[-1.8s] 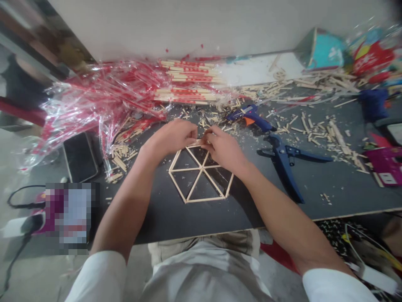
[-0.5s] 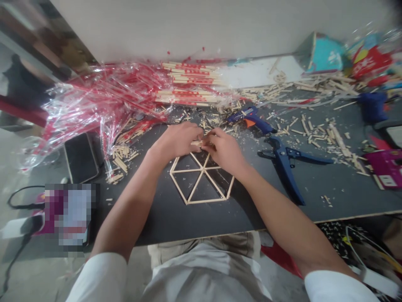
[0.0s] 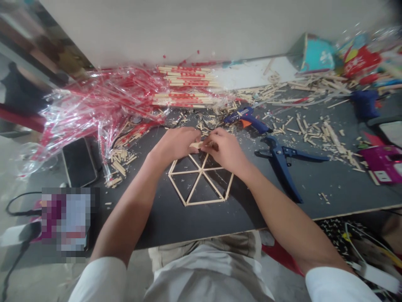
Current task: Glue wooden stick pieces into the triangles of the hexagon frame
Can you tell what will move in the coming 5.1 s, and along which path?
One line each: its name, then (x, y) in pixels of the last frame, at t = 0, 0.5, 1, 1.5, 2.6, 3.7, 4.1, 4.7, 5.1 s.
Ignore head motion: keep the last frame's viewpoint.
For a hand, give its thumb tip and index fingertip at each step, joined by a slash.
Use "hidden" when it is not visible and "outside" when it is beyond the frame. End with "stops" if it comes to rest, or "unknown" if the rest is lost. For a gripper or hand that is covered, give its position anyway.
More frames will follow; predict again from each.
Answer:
blue hot glue gun: (247, 117) (247, 117) (247, 117) (247, 117) (247, 117) (243, 117) (247, 111) (235, 119) (235, 118)
short wooden stick piece: (197, 145) (200, 144) (202, 144) (202, 143) (207, 146) (189, 128) stops
left hand: (196, 148)/(196, 143) (197, 149)/(196, 143) (195, 147)/(193, 148) (195, 147)/(193, 148) (191, 149)/(193, 153) (194, 130)/(188, 126) (193, 129)/(185, 130) stops
right hand: (205, 145)/(204, 147) (208, 144)/(210, 143) (207, 143)/(209, 144) (210, 142)/(209, 143) (216, 150)/(218, 149) (241, 129)/(249, 121) (234, 127)/(250, 114) (232, 132)/(240, 132) (231, 132)/(241, 132)

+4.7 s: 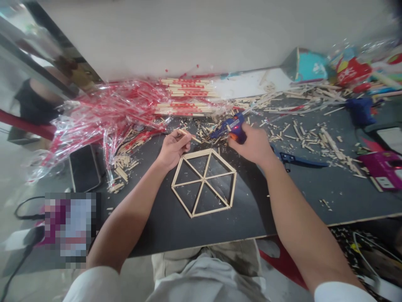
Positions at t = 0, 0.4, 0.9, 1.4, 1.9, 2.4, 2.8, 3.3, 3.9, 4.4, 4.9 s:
blue hot glue gun: (233, 127) (232, 126) (232, 128) (231, 127) (230, 128) (230, 128) (236, 123) (237, 121) (235, 123) (235, 123) (242, 119)
short wooden stick piece: (190, 137) (190, 135) (191, 138) (191, 137) (191, 138) (191, 138) (191, 139) (201, 142) stops
left hand: (194, 136)/(186, 138) (194, 136)/(187, 138) (196, 138)/(188, 139) (196, 138)/(188, 139) (196, 139)/(188, 139) (196, 138)/(187, 139) (195, 139)/(189, 138) (203, 150)/(203, 145) (204, 150)/(204, 145) (204, 150)/(204, 147) (203, 150)/(200, 149)
right hand: (230, 139)/(239, 139) (229, 139)/(239, 139) (230, 140)/(240, 139) (230, 139)/(238, 139) (229, 140)/(237, 139) (228, 139)/(237, 139) (228, 138)/(235, 129) (233, 134)/(236, 127) (232, 135)/(236, 132) (232, 135)/(236, 131) (234, 133)/(244, 129)

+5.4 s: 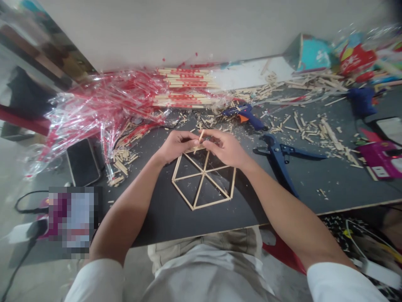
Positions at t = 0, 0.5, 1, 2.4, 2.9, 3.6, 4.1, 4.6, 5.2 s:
short wooden stick piece: (200, 137) (201, 135) (200, 133) (199, 145) (197, 147) (193, 150) (194, 150) (194, 150) (191, 152)
left hand: (202, 144)/(200, 145) (202, 142)/(200, 144) (201, 140)/(198, 143) (204, 145)/(197, 141) (204, 145)/(198, 142) (205, 145)/(198, 145) (193, 132)/(190, 133) (187, 137)/(176, 129) (188, 134)/(179, 128)
right hand: (203, 141)/(199, 135) (209, 130)/(211, 134) (251, 107)/(248, 113) (209, 146)/(201, 151) (203, 144)/(200, 152) (204, 144)/(200, 151) (208, 143)/(202, 148) (205, 146)/(200, 151) (199, 150)/(195, 154)

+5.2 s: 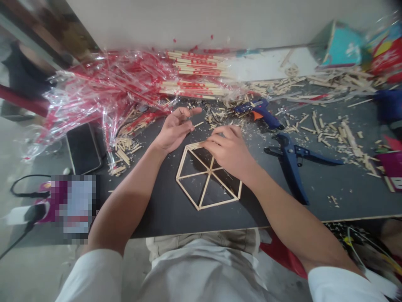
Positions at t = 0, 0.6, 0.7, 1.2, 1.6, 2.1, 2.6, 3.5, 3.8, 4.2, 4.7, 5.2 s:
short wooden stick piece: (197, 145) (196, 145) (196, 146) (194, 146) (194, 146) (194, 146) (193, 145) (194, 143) (196, 143) (209, 140) (213, 140) (214, 140)
left hand: (196, 126)/(187, 119) (199, 129)/(197, 125) (193, 137)/(193, 134) (189, 158)/(180, 152) (188, 160)/(181, 153) (187, 159)/(182, 151) (187, 157)/(182, 150) (187, 153)/(181, 147) (191, 142)/(187, 139) (204, 141)/(203, 139) (208, 144)/(206, 144) (206, 143)/(205, 146)
right hand: (206, 144)/(201, 148) (207, 144)/(199, 149) (206, 145)/(199, 149) (205, 146)/(199, 150) (205, 146)/(198, 152) (202, 147)/(197, 152) (202, 147)/(198, 151) (202, 147)/(197, 149) (204, 143)/(200, 145) (225, 131)/(220, 130) (220, 138)/(217, 138) (218, 139)/(216, 139)

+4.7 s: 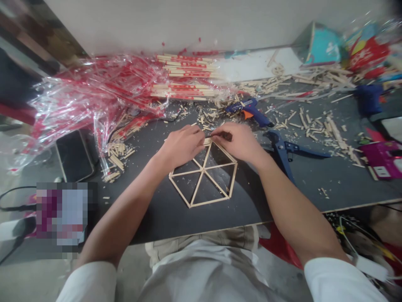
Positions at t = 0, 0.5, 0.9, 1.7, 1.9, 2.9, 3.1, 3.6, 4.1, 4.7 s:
short wooden stick piece: (206, 141) (207, 141) (207, 141) (203, 142) (203, 142) (195, 143) stops
left hand: (201, 145)/(200, 146) (199, 144)/(199, 147) (199, 144)/(199, 146) (200, 146)/(200, 141) (199, 145)/(200, 141) (167, 124)/(175, 119) (158, 135)/(168, 128) (156, 146)/(161, 136) (152, 138)/(159, 133) (155, 149)/(164, 148)
right hand: (213, 139)/(210, 138) (212, 139)/(210, 140) (212, 139)/(210, 140) (205, 145)/(209, 140) (204, 141)/(210, 140) (212, 133)/(208, 139) (211, 136)/(209, 141) (232, 116)/(232, 130) (249, 107)/(243, 112) (239, 115)/(232, 113)

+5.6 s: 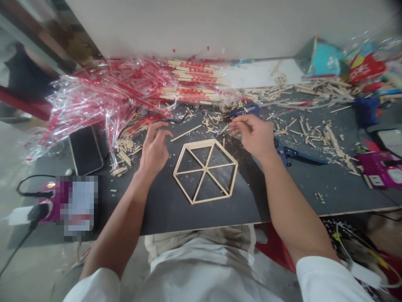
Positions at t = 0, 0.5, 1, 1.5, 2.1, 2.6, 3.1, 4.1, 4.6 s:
long thin wooden stick: (187, 133) (187, 133) (183, 130) (204, 140) (204, 139) (210, 138) (209, 142) stops
left hand: (162, 140)/(171, 138) (174, 140)/(176, 134) (166, 135)/(168, 138) (183, 141)/(182, 144) (190, 148)/(188, 136) (183, 144)/(185, 142) (186, 148)/(187, 140) (191, 150)/(195, 144) (189, 146)/(192, 150)
right hand: (237, 122)/(231, 123) (233, 124)/(231, 125) (242, 120)/(233, 117) (211, 141)/(210, 140) (211, 141)/(210, 139) (219, 138)/(218, 137) (215, 145)/(216, 146) (221, 141)/(222, 142) (218, 143)/(220, 144)

